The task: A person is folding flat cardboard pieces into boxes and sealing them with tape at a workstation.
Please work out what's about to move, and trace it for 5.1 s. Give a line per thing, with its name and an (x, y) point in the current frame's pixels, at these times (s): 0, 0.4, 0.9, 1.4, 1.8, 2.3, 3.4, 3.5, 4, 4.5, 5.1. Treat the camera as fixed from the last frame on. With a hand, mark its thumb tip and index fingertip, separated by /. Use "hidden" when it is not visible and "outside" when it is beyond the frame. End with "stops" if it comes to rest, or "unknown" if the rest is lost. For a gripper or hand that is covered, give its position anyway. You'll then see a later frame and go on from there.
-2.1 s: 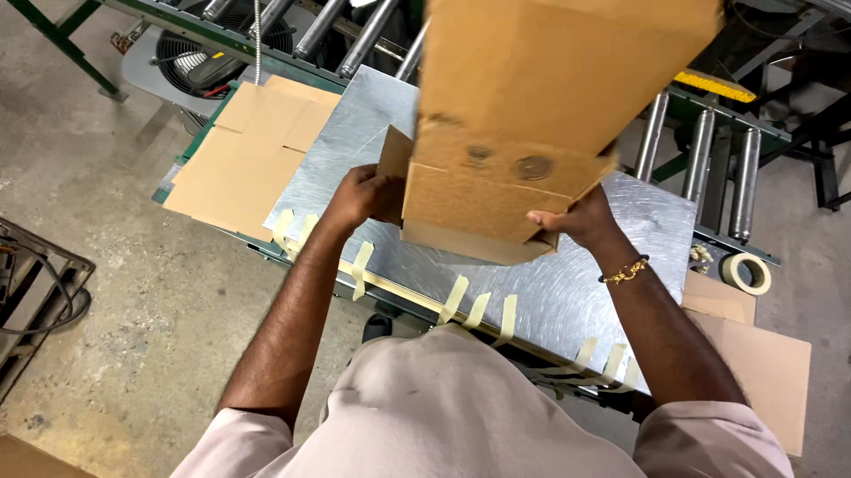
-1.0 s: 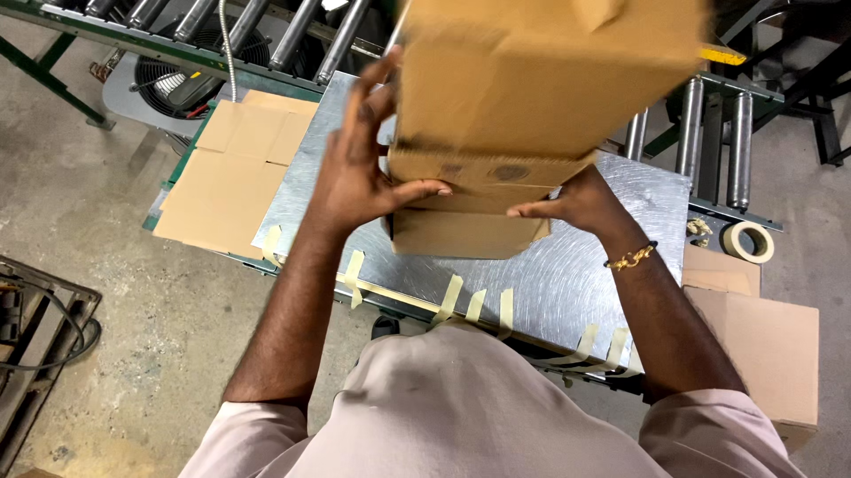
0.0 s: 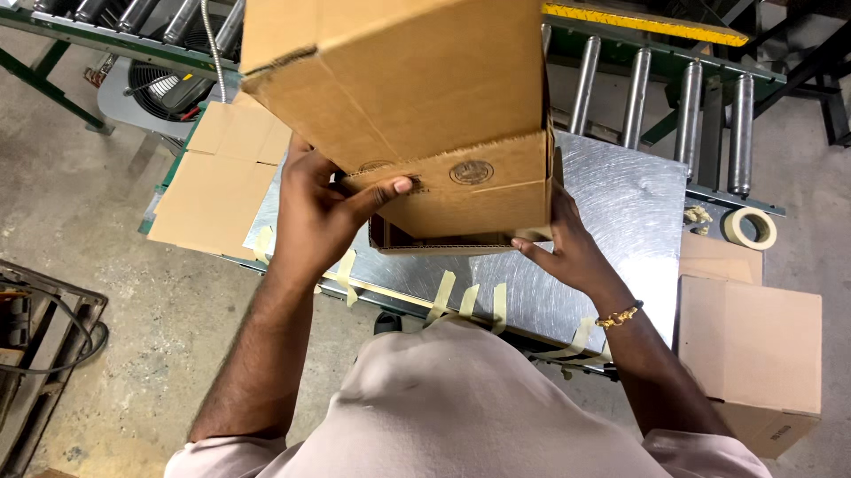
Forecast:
tall cardboard box with torn patch: (406, 73) (449, 112) (460, 162) (626, 159) (719, 93) (716, 115) (720, 139) stops
brown cardboard box with stamped flap: (459, 193) (454, 212) (448, 228) (571, 216) (662, 167) (652, 176) hidden hidden (644, 175) stops
wide open cardboard box: (459, 242) (460, 241) (453, 240) (567, 235) (644, 201) (627, 198) hidden hidden (639, 212) stops
light tan cardboard box: (219, 179) (219, 179) (219, 179) (219, 179) (219, 179) (219, 179) (147, 152) (129, 142) (370, 187) (459, 198) (454, 197)
left hand: (410, 187)/(386, 159) (422, 216)/(407, 187) (388, 226)/(333, 163) (532, 230)/(513, 146) (599, 196)/(578, 119) (564, 212)/(536, 147) (118, 203)/(112, 196) (75, 197)/(66, 185) (260, 184)/(254, 141) (347, 171)/(347, 123) (426, 226)/(383, 146)
right hand: (514, 241)/(533, 178) (512, 235)/(539, 172) (593, 180)/(573, 154) (596, 254)/(648, 197) (651, 213)/(707, 152) (660, 221)/(690, 172) (328, 196)/(341, 167) (353, 189)/(371, 159) (510, 253)/(557, 224) (602, 239)/(626, 224) (508, 168)/(534, 132)

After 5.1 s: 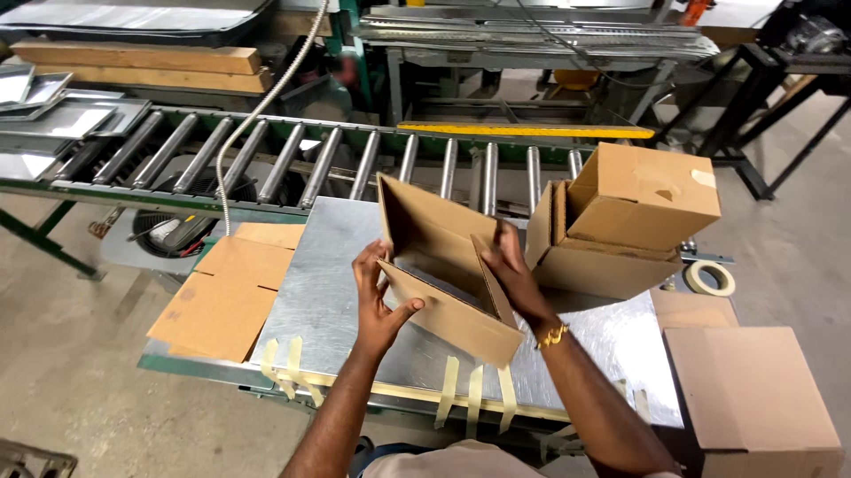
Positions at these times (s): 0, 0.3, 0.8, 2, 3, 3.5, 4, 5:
light tan cardboard box: (445, 272) (434, 271) (439, 275) (436, 271) (436, 270) (435, 269) (432, 282) (427, 268)
masking tape strip: (507, 396) (507, 396) (507, 396) (507, 396) (515, 417) (525, 248) (423, 237) (406, 229)
left hand: (425, 302)/(380, 242) (415, 301)/(380, 234) (392, 300)/(399, 255) (405, 257)/(419, 238) (408, 251)/(417, 230) (405, 250)/(413, 238) (404, 242)/(403, 223) (359, 234)/(358, 233)
right hand: (485, 245)/(499, 216) (475, 241)/(500, 203) (497, 288)/(462, 283) (483, 274)/(486, 257) (528, 424)/(526, 432) (522, 286)/(520, 243) (431, 248)/(416, 221) (441, 228)/(432, 211)

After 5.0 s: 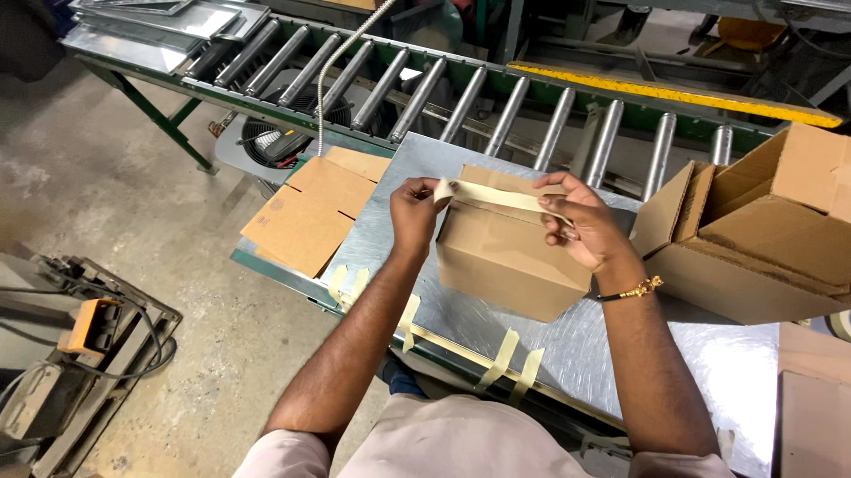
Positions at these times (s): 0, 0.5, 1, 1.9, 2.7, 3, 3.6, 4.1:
light tan cardboard box: (512, 246) (516, 247) (514, 246) (514, 243) (518, 241) (522, 244) (524, 246) (532, 247)
masking tape strip: (499, 198) (505, 204) (501, 204) (520, 212) (529, 226) stops
left hand: (446, 192)/(445, 190) (457, 198)/(442, 207) (459, 196)/(441, 203) (462, 199)/(446, 195) (465, 199)/(452, 202) (465, 199)/(456, 207) (455, 201)/(457, 221) (470, 207)/(456, 226)
right hand: (539, 206)/(533, 183) (562, 203)/(568, 192) (559, 204)/(569, 194) (580, 216)/(588, 205) (596, 238)/(609, 242) (597, 241)/(603, 247) (628, 243)/(620, 228) (600, 241)/(586, 245)

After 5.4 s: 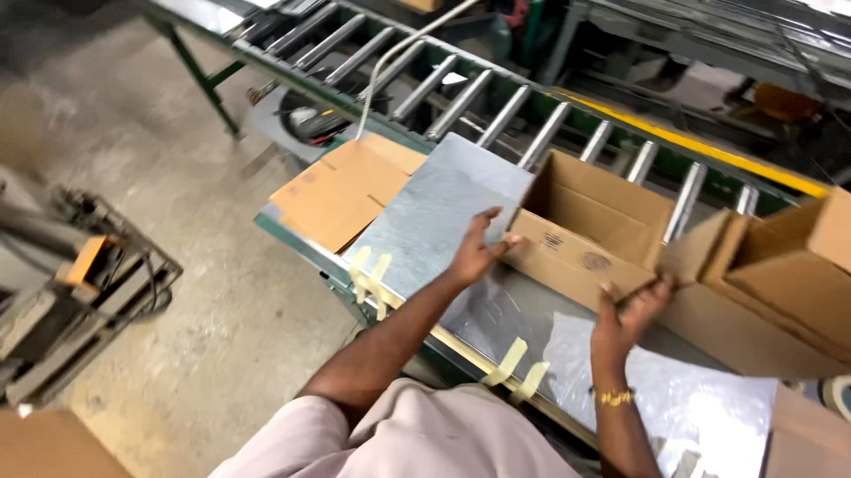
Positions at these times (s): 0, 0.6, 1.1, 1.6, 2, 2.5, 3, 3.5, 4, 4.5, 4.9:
light tan cardboard box: (585, 232) (602, 232) stops
small orange-brown cardboard box: (339, 195) (349, 198) (341, 193) (344, 188) (349, 172) (409, 209) (406, 185) (397, 171) (382, 164) (390, 164) (409, 176)
left hand: (516, 237)/(498, 209) (334, 224)/(321, 219) (343, 229)/(340, 233) (342, 211)/(335, 224) (288, 203)/(283, 207) (368, 213)/(365, 159) (383, 184)/(370, 154) (378, 205)/(379, 142) (333, 163)/(365, 157) (371, 148)/(409, 150) (381, 154)/(401, 140)
right hand: (591, 276)/(656, 272) (466, 280)/(487, 266) (374, 243)/(385, 227) (397, 252)/(410, 240) (449, 272)/(477, 249) (493, 239)/(527, 226) (471, 206)/(515, 179) (454, 185)/(500, 151) (435, 184)/(479, 145) (457, 169)/(476, 145) (446, 203)/(495, 178)

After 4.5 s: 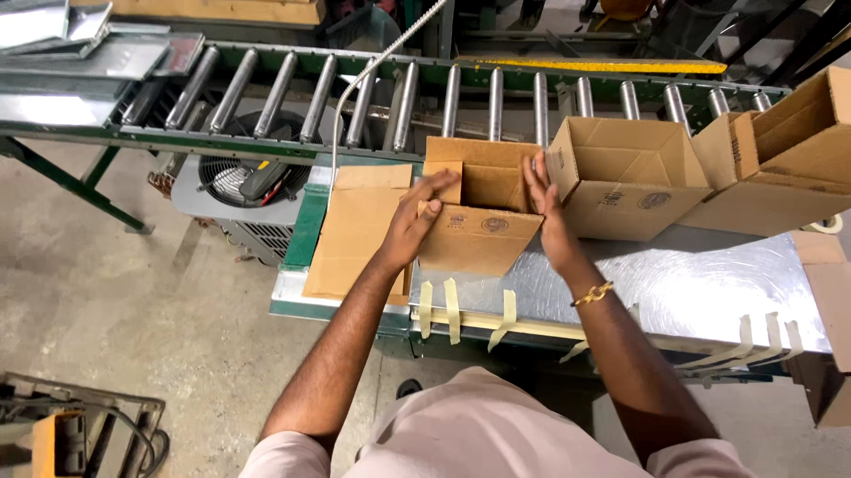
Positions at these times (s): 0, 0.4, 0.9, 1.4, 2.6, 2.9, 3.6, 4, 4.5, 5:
small orange-brown cardboard box: (479, 206) (478, 208) (475, 213) (477, 213) (482, 224) (483, 222) (470, 216) (469, 212) (470, 212) (471, 218)
masking tape strip: (425, 307) (425, 307) (425, 307) (424, 305) (474, 229) (482, 217) (491, 196) (466, 193) (466, 194) (470, 202)
left hand: (438, 197)/(463, 182) (440, 197)/(447, 175) (406, 246)/(399, 240) (425, 319)/(400, 312) (521, 211)/(514, 188) (517, 203)/(514, 186) (487, 202)/(493, 182) (420, 194)/(422, 186) (421, 197)/(404, 191) (410, 215)/(412, 198)
right hand: (551, 184)/(527, 152) (508, 216)/(531, 173) (502, 213)/(513, 200) (505, 210)/(516, 199) (538, 201)/(540, 209) (539, 212)/(545, 216) (481, 215)/(519, 179) (474, 212)/(516, 180) (476, 209)/(520, 177) (500, 244)/(535, 211)

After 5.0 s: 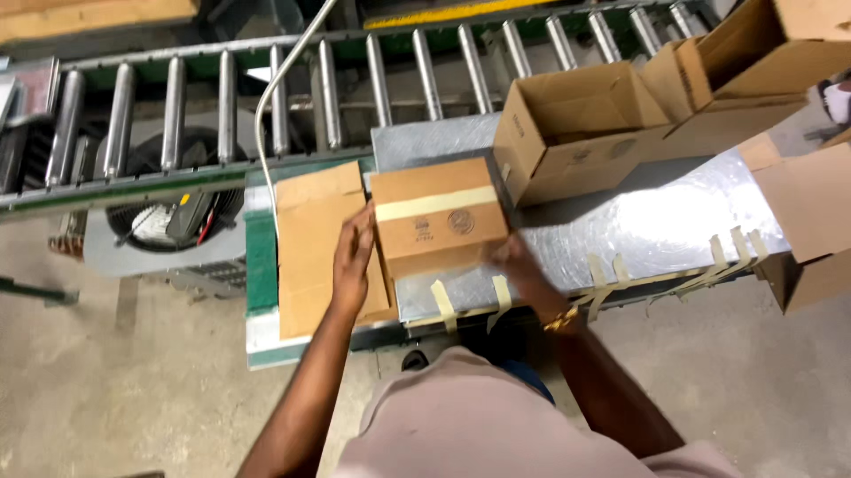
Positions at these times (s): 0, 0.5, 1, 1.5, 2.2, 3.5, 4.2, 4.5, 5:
small orange-brown cardboard box: (439, 215) (581, 187) (605, 67) (578, 105) stops
long orange-brown cardboard box: (319, 250) (319, 250) (319, 250) (319, 250) (315, 250) (452, 265) (467, 218) (471, 226) (452, 224)
masking tape strip: (436, 203) (498, 96) hidden hidden hidden hidden hidden hidden hidden
left hand: (375, 232)/(371, 212) (523, 336)/(507, 165) (578, 76)/(550, 89) (546, 166)/(513, 178) (315, 308)/(316, 320) (354, 329)/(296, 286) (397, 230)/(376, 200) (421, 227)/(431, 177) (430, 210)/(430, 187)
right hand: (480, 241)/(504, 194) (685, 178)/(626, 165) (661, 105)/(694, 58) (659, 192)/(662, 187) (544, 254)/(540, 244) (586, 219)/(561, 187) (542, 203)/(557, 172) (522, 214)/(543, 193) (716, 284)/(715, 276)

